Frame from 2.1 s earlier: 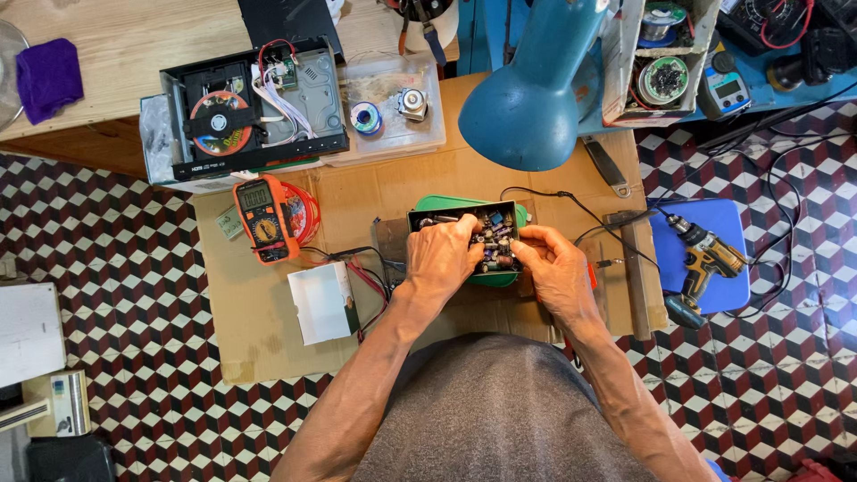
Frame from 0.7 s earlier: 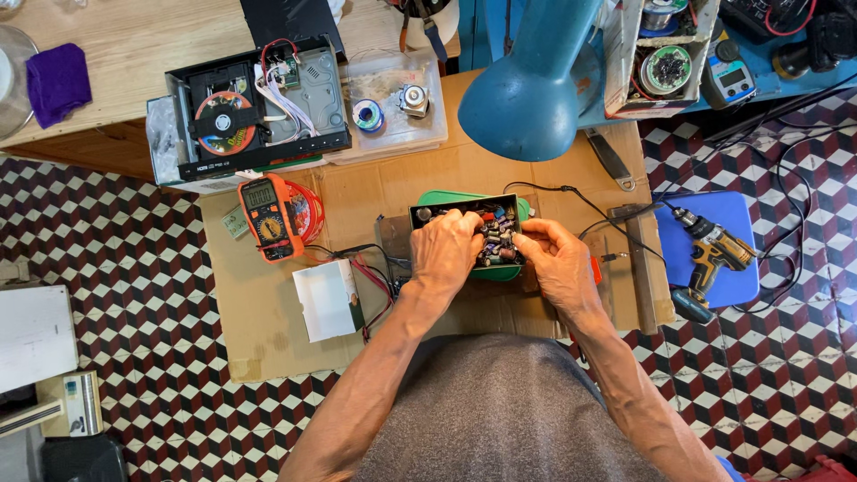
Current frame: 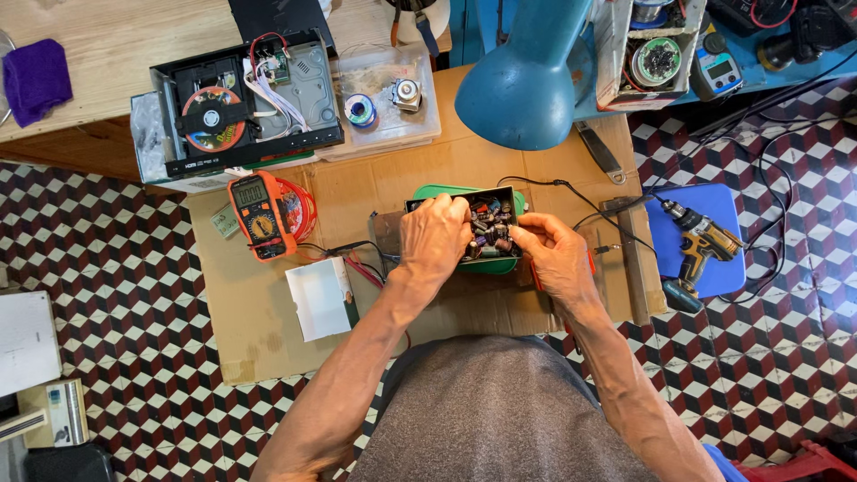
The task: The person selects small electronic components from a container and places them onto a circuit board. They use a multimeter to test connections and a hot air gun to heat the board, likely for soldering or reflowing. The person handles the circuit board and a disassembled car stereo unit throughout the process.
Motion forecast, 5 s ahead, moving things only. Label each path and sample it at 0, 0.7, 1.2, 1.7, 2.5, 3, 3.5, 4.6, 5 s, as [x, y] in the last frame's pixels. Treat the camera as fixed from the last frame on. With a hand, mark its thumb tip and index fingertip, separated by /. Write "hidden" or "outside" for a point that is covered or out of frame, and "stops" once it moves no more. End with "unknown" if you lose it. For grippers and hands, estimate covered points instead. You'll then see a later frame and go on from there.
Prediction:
left hand: [467, 223]/[462, 217] [467, 225]/[463, 216] [477, 237]/[477, 227] [500, 247]/[507, 229] [486, 233]/[495, 219] stops
right hand: [515, 231]/[515, 220] [525, 246]/[518, 237] [521, 253]/[519, 238] [519, 253]/[518, 237] [516, 239]/[519, 223] [502, 229]/[497, 224] stops

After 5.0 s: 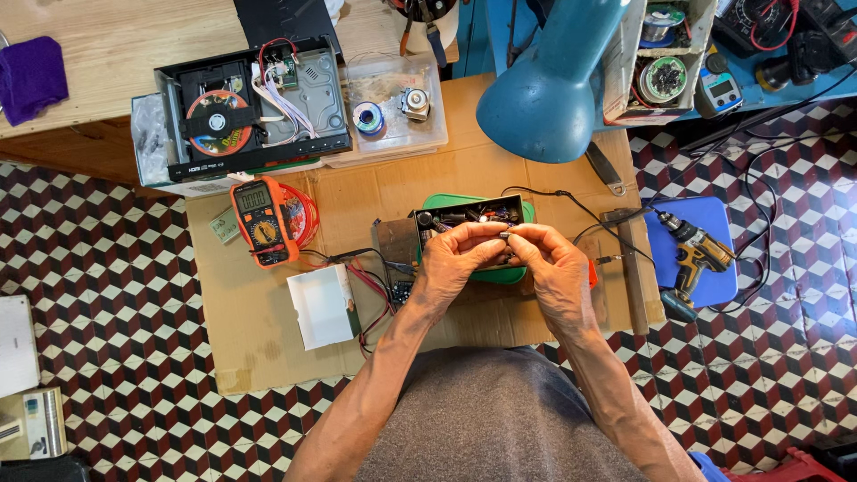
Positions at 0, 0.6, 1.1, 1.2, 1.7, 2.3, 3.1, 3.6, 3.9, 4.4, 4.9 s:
left hand: [496, 245]/[503, 229] [498, 244]/[503, 229] [497, 245]/[501, 233] [498, 245]/[500, 234] [499, 246]/[500, 236] [498, 247]/[500, 238] [499, 247]/[500, 236] [498, 247]/[499, 237] [514, 253]/[511, 238] [508, 260]/[511, 248] [491, 252]/[490, 245]
right hand: [515, 241]/[511, 231] [516, 242]/[508, 232] [519, 242]/[511, 231] [521, 242]/[513, 232] [516, 244]/[513, 237] [514, 246]/[511, 233] [516, 246]/[512, 235] [526, 245]/[520, 228] [526, 244]/[520, 234] [538, 288]/[541, 269] [532, 281]/[529, 264]

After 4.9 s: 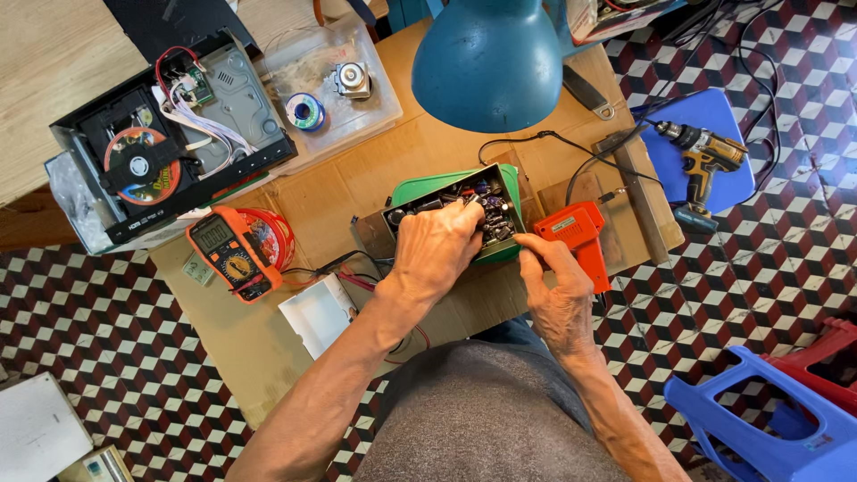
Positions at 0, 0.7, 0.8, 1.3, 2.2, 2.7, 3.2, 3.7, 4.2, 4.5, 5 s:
small dark capacitor: hidden hidden hidden [484, 210] [480, 207] [479, 208] [478, 210] [477, 210] [478, 211] [495, 214] [536, 230]
left hand: [476, 229]/[472, 222] [489, 237]/[496, 228] [492, 240]/[495, 225] [466, 221]/[461, 196] [469, 219]/[472, 201] [470, 219]/[474, 203] [470, 220]/[473, 202] [469, 219]/[472, 201] [469, 221]/[472, 199] [461, 221]/[462, 208] [472, 235]/[471, 216]
right hand: [526, 254]/[519, 236] [527, 253]/[520, 236] [526, 254]/[518, 236] [526, 251]/[518, 234] [495, 215]/[491, 199] [494, 211]/[492, 201] [491, 211]/[490, 201] [492, 213]/[491, 204] [491, 215]/[491, 204] [503, 218]/[509, 197] [548, 229]/[535, 217]

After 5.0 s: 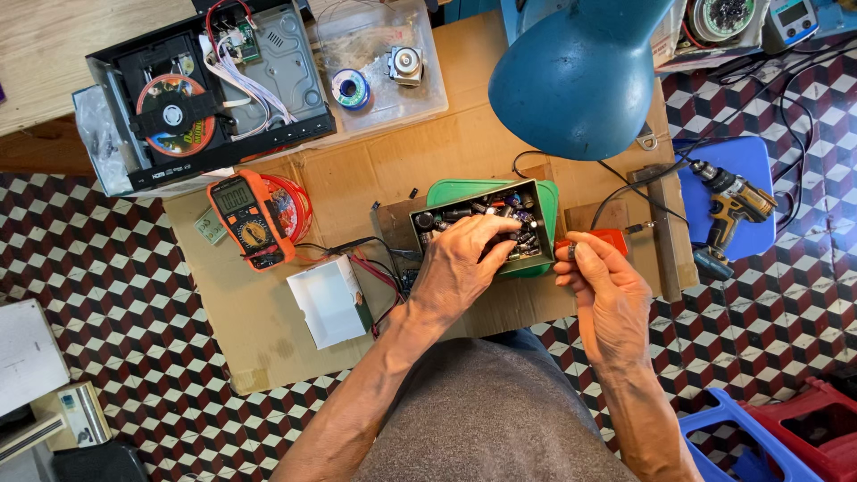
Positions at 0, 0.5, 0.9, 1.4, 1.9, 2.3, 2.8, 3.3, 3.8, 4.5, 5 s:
black tray of capacitors: [482, 233] [483, 234] [495, 238] [373, 196] [354, 175] [343, 170] stops
small dark capacitor: [572, 249] [572, 253] [574, 254] [569, 243] [555, 259] [553, 272] [483, 289] [358, 351] [330, 354] [295, 358] [303, 356]
red multimeter probe: [371, 269] [371, 269] [371, 269] [371, 269] [371, 269] [371, 269] [371, 269] [371, 269] [371, 269] [374, 253] [376, 242]
black multimeter probe: [349, 245] [349, 245] [349, 245] [349, 245] [349, 245] [349, 245] [349, 245] [349, 245] [349, 245] [350, 242] [372, 240]
left hand: [510, 245]/[513, 226] [439, 215]/[429, 194] [437, 213]/[445, 205] [314, 216]/[310, 206] [316, 167]/[315, 163] [345, 182]/[344, 169] [467, 310]/[475, 291] [344, 363]/[345, 353] [273, 358]/[279, 349] [290, 365]/[301, 350] [300, 362]/[308, 353]
right hand: [586, 250]/[572, 236] [586, 256]/[575, 241] [587, 253]/[576, 243] [585, 239]/[569, 229] [566, 255]/[553, 242] [573, 271]/[558, 265] [501, 283]/[498, 279] [384, 348]/[383, 344] [398, 248]/[399, 238] [376, 252]/[371, 233] [381, 243]/[387, 234]

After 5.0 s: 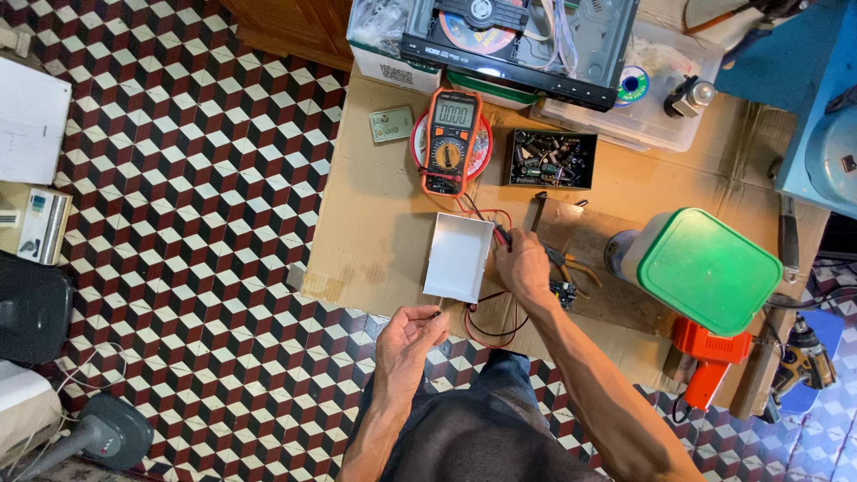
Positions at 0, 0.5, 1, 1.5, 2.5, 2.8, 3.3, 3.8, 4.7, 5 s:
small dark capacitor: [439, 315] [476, 286] [572, 280] [619, 287] [601, 268] [598, 273] [614, 281] [615, 278] [652, 287] [656, 285]
red multimeter probe: [503, 241] [530, 255] [599, 303] [637, 305] [660, 287] [639, 298] [628, 299] [630, 300] [665, 310] [679, 317]
black multimeter probe: [508, 237] [554, 265] [638, 310] [676, 313] [694, 299] [672, 307] [662, 312] [662, 308] [682, 302] [677, 300]
left hand: [442, 319]/[438, 314] [473, 294]/[474, 280] [560, 290]/[571, 270] [609, 293]/[616, 283] [594, 279]/[595, 255] [586, 281]/[588, 266] [599, 288]/[605, 275] [601, 286]/[607, 271] [640, 295]/[638, 277] [641, 294]/[641, 271]
right hand: [506, 244]/[513, 239] [528, 274]/[525, 275] [619, 325]/[600, 323] [656, 327]/[635, 318] [671, 304]/[651, 300] [654, 315]/[634, 309] [646, 322]/[627, 315] [646, 320]/[628, 318] [662, 314]/[643, 296] [687, 315]/[662, 290]

